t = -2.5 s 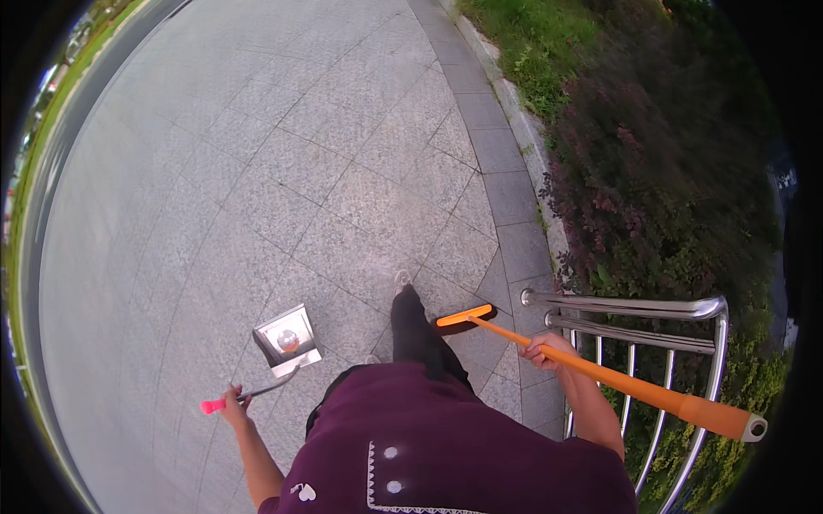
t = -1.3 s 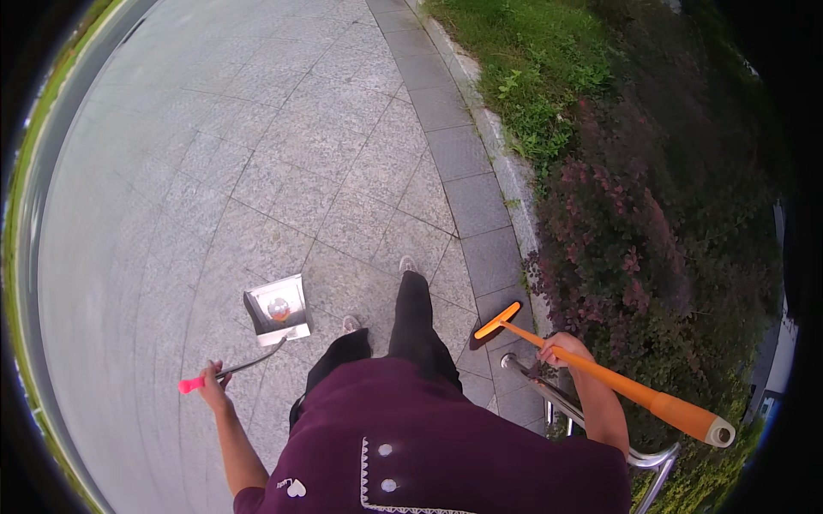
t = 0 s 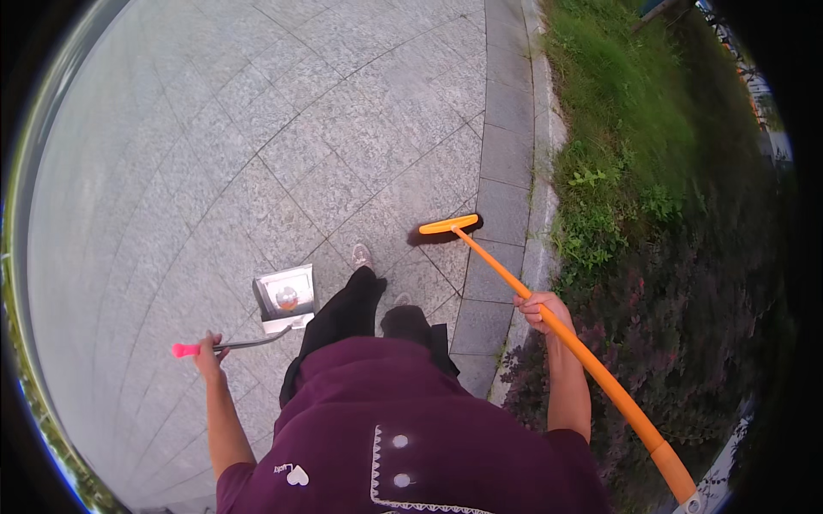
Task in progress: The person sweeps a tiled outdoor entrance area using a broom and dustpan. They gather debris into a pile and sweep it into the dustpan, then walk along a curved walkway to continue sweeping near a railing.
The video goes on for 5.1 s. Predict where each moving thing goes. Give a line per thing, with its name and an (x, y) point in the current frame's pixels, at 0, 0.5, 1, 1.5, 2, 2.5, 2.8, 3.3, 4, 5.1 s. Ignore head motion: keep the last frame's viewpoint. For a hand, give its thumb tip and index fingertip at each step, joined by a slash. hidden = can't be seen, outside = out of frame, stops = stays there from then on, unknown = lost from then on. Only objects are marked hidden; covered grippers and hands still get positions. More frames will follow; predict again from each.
orange broom with dark bristles: (519, 288) (554, 281) (515, 140) (478, 59) (555, 102) outside outside outside (448, 35) outside
metal dustpan with pink-tipped handle: (285, 303) (259, 237) (255, 226) (267, 225) (275, 207) (258, 142) (262, 107) (262, 105) (239, 134) (193, 99)
left hand: (207, 333)/(214, 337) (197, 291)/(206, 297) (198, 290)/(206, 294) (215, 301)/(223, 304) (215, 267)/(221, 272) (188, 198)/(196, 205) (195, 163)/(201, 167) (206, 159)/(211, 162) (197, 185)/(202, 187) (156, 136)/(161, 138)
right hand: (527, 305)/(518, 302) (576, 297)/(571, 297) (521, 144)/(518, 149) (507, 70)/(498, 71) (551, 101)/(553, 108) outside outside outside (470, 31)/(469, 33) outside

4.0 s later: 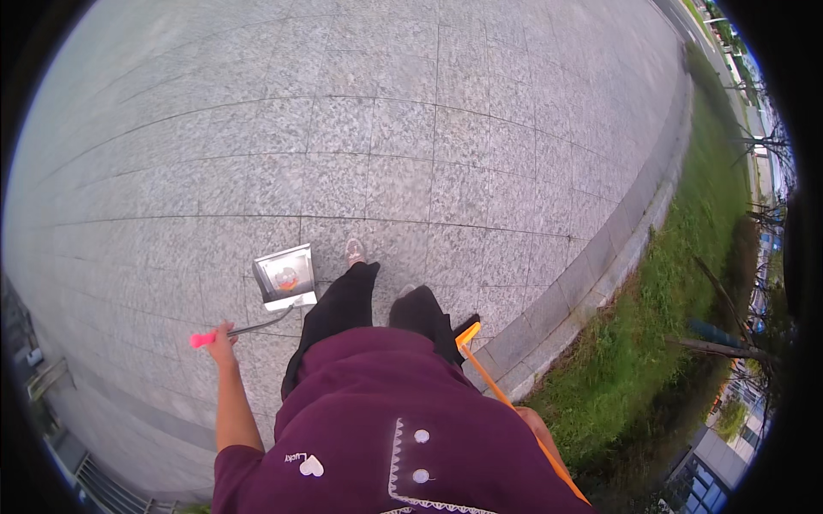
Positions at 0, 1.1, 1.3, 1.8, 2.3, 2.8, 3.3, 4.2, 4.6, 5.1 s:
orange broom with dark bristles: (499, 392) (572, 210) (556, 134) (418, 17) (429, 37) outside outside outside outside (530, 14)
metal dustpan with pink-tipped handle: (287, 281) (264, 186) (274, 180) (280, 169) (243, 137) (235, 85) (262, 23) outside outside outside
left hand: (225, 325)/(229, 325) (197, 244)/(203, 247) (208, 241)/(211, 243) (215, 234)/(219, 237) (192, 199)/(196, 201) (180, 122)/(183, 128) (196, 34)/(196, 40) outside outside outside
right hand: (506, 416)/(507, 411) (572, 221)/(575, 220) (580, 159)/(582, 158) (439, 24)/(423, 23) (452, 40)/(445, 42) outside outside outside/(469, 0) outside (525, 7)/(530, 18)

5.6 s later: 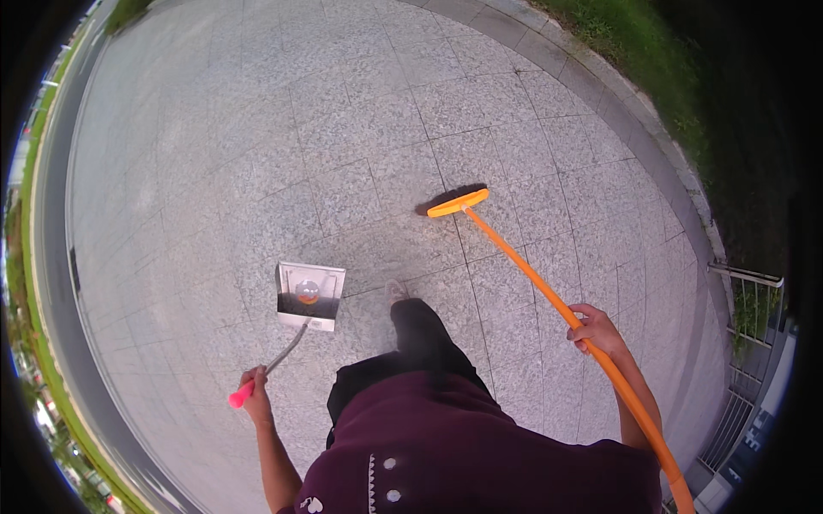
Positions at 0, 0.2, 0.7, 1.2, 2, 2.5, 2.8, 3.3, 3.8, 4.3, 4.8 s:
orange broom with dark bristles: (556, 302) (573, 259) (537, 335) (588, 333) (434, 353) (401, 355) (405, 321) (395, 307) (415, 372) (323, 289) (478, 258)
metal dustpan with pink-tipped handle: (309, 298) (326, 270) (383, 214) (412, 213) (387, 212) (363, 219) (352, 217) (320, 210) (322, 214) (315, 220) (312, 212)
left hand: (260, 369)/(264, 373) (255, 333)/(255, 339) (322, 249)/(316, 250) (376, 235)/(371, 229) (367, 226)/(370, 221) (341, 235)/(341, 231) (326, 226)/(321, 220) (293, 211)/(288, 210) (285, 222)/(283, 218) (294, 234)/(289, 229) (276, 226)/(272, 226)
right hand: (572, 337)/(569, 309) (580, 285)/(579, 265) (547, 379)/(547, 361) (588, 358)/(590, 351) (407, 452)/(428, 419) (388, 426)/(397, 402) (404, 426)/(416, 388) (390, 356)/(401, 332) (391, 475)/(411, 442) (356, 412)/(357, 381) (476, 352)/(492, 321)

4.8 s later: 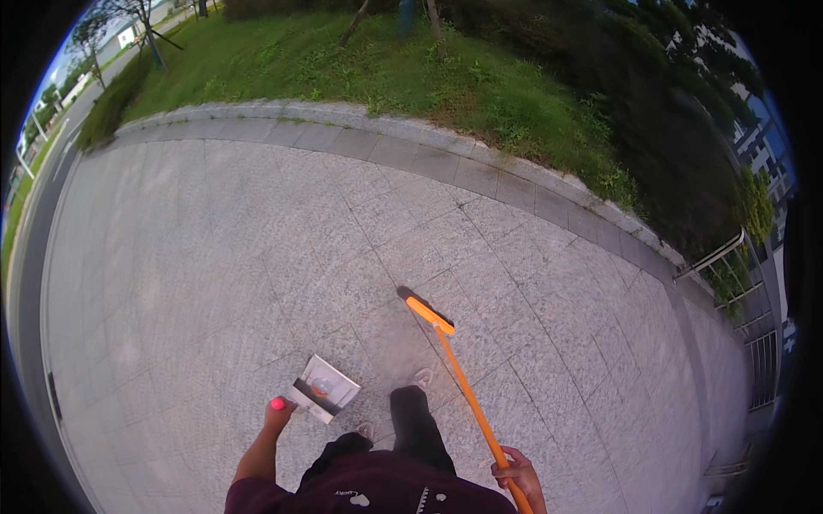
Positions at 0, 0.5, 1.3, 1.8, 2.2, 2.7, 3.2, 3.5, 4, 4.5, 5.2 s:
orange broom with dark bristles: (478, 414) (560, 326) (544, 199) (603, 237) (635, 261) (639, 268) (646, 261) (651, 234) (650, 147) (622, 124) (620, 120)
metal dustpan with pink-tipped handle: (323, 391) (324, 366) (392, 218) (454, 163) (488, 157) (508, 127) (593, 80) (589, 53) (585, 60) (599, 66) (591, 62)
left hand: (294, 407)/(289, 407) (292, 366)/(285, 369) (382, 220)/(372, 224) (441, 153)/(428, 157) (454, 125)/(447, 122) (490, 64)/(488, 65) (611, 82)/(611, 80) (606, 106)/(606, 105) (594, 108)/(596, 109) (615, 107)/(618, 109) (604, 109)/(604, 109)
right hand: (496, 475)/(500, 451) (569, 385)/(570, 374) (589, 267)/(589, 269) (624, 259)/(625, 262) (638, 257)/(633, 259) (643, 268)/(638, 268) (651, 263)/(643, 262) (668, 240)/(664, 244) (678, 154)/(672, 164) (637, 142)/(631, 137) (638, 142)/(634, 135)

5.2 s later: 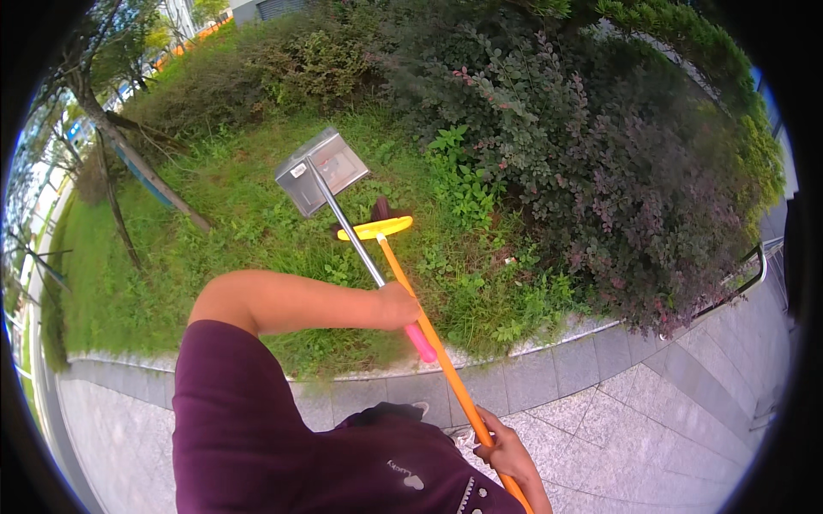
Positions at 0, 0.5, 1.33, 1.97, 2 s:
orange broom with dark bristles: (440, 352) (486, 402) outside outside outside
metal dustpan with pink-tipped handle: (320, 171) (369, 219) (603, 437) (618, 457) (616, 458)
left hand: (395, 320)/(397, 314) (421, 271)/(431, 266) (642, 374)/(639, 372) (655, 413)/(654, 412) (654, 414)/(653, 413)
right hand: (479, 449)/(477, 409) (488, 449)/(495, 408) outside outside outside

